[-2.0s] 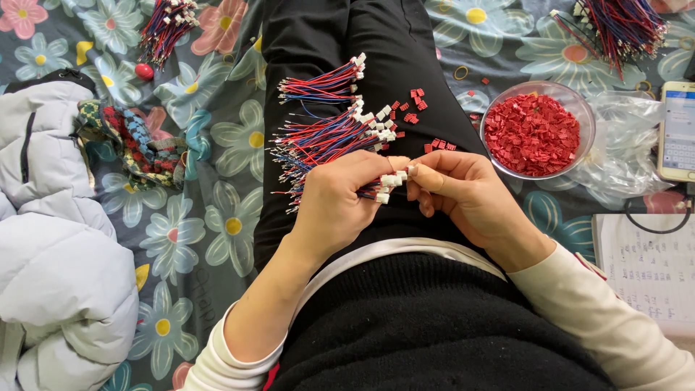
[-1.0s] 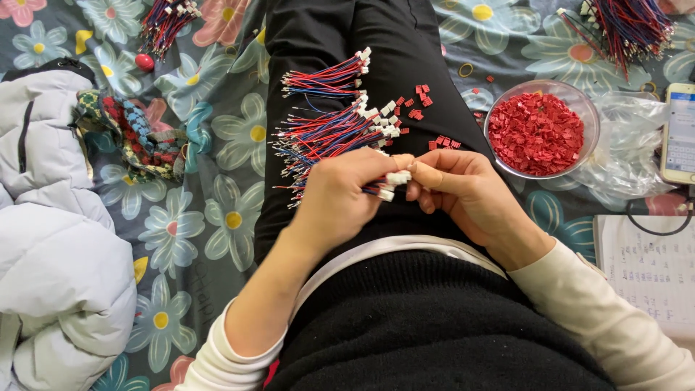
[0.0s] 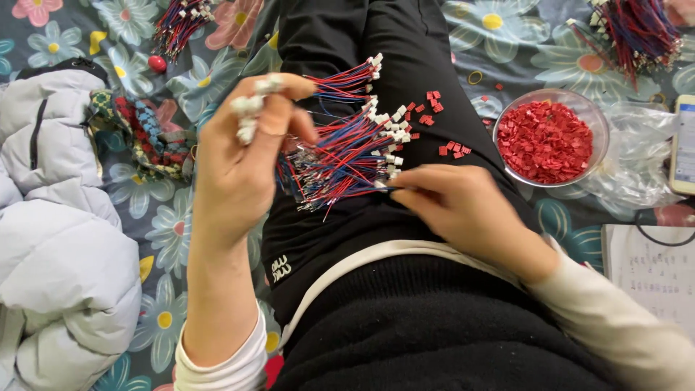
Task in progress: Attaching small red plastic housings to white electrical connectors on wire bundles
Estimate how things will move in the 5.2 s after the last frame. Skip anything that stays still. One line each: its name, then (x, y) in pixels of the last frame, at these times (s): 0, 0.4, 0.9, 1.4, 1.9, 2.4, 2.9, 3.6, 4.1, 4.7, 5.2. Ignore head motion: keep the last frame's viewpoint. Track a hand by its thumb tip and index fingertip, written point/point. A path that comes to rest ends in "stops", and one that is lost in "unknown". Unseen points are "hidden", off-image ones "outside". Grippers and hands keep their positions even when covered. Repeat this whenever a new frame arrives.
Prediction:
small wire bundle with white connectors: (252, 111) (455, 144) (440, 123) (441, 129) (437, 164) (428, 170) (424, 173) (401, 175) (312, 104) (455, 136) (451, 130)
red and blue wire pair with connector: (375, 189) (408, 206) (413, 207) (422, 193) (442, 184) hidden hidden hidden hidden hidden hidden
red and blue wire pair with connector: hidden hidden hidden hidden hidden hidden hidden hidden hidden (407, 191) (417, 180)
left hand: (283, 96)/(312, 92) (458, 156)/(443, 144) (436, 132)/(433, 129) (435, 139)/(435, 131) (460, 167)/(468, 160) (448, 179)/(454, 162) (446, 171)/(452, 162) (425, 176)/(436, 167) (344, 94)/(357, 103) (447, 143)/(444, 132) (440, 139)/(438, 128)
right hand: (396, 196)/(388, 186) (447, 198)/(428, 197) (446, 200)/(440, 188) (464, 168)/(455, 165) (473, 166)/(458, 157) (467, 171)/(463, 146) (458, 171)/(447, 168) (434, 175)/(422, 175) (374, 187)/(381, 171) (425, 207)/(423, 189) (444, 184)/(442, 170)

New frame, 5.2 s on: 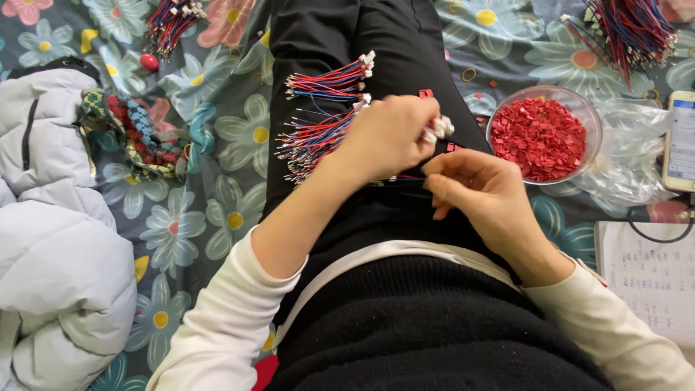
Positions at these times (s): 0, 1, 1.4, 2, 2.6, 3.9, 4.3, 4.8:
small wire bundle with white connectors: (438, 129) (410, 166) (402, 167) (407, 171) (400, 174) (414, 151) (400, 132) (413, 152)
red and blue wire pair with connector: hidden hidden hidden hidden hidden (398, 204) (402, 178) hidden
left hand: (427, 139)/(425, 128) (426, 172)/(435, 152) (422, 170)/(429, 164) (411, 168)/(435, 158) (415, 175)/(422, 166) (405, 155)/(403, 152) (408, 150)/(409, 140) (435, 163)/(438, 146)
right hand: (430, 184)/(428, 170) (446, 162)/(451, 142) (437, 161)/(425, 161) (432, 160)/(422, 159) (434, 163)/(423, 163) (425, 221)/(416, 200) (431, 179)/(427, 167) (446, 163)/(439, 159)

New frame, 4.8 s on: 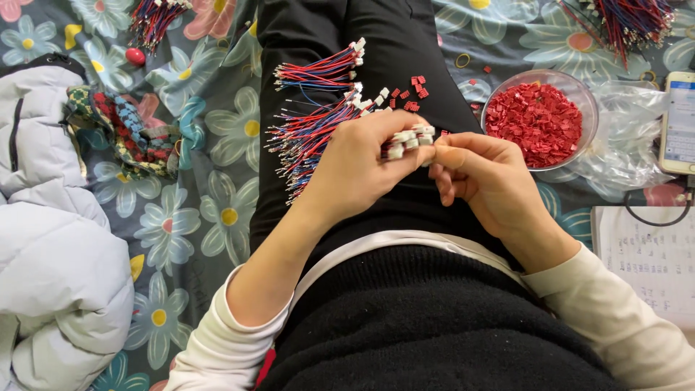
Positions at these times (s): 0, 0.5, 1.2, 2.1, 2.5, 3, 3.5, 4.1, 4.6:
small wire bundle with white connectors: (405, 141) (407, 152) (406, 169) (402, 171) (404, 175) (400, 177) (336, 155) (202, 131) (205, 135)
large pile of red and blue wires: (308, 133) (308, 133) (308, 133) (308, 133) (308, 133) (308, 133) (308, 133) (311, 154) (341, 193)
left hand: (427, 153)/(430, 135) (434, 159)/(437, 141) (421, 176)/(426, 153) (417, 174)/(429, 161) (415, 173)/(419, 159) (406, 177)/(420, 169) (365, 159)/(370, 147) (240, 115)/(266, 91) (241, 122)/(269, 101)
right hand: (440, 152)/(432, 148) (447, 148)/(432, 153) (446, 150)/(438, 158) (440, 157)/(427, 161) (433, 161)/(426, 161) (431, 161)/(423, 168) (399, 145)/(393, 140) (356, 170)/(295, 122) (367, 188)/(343, 163)

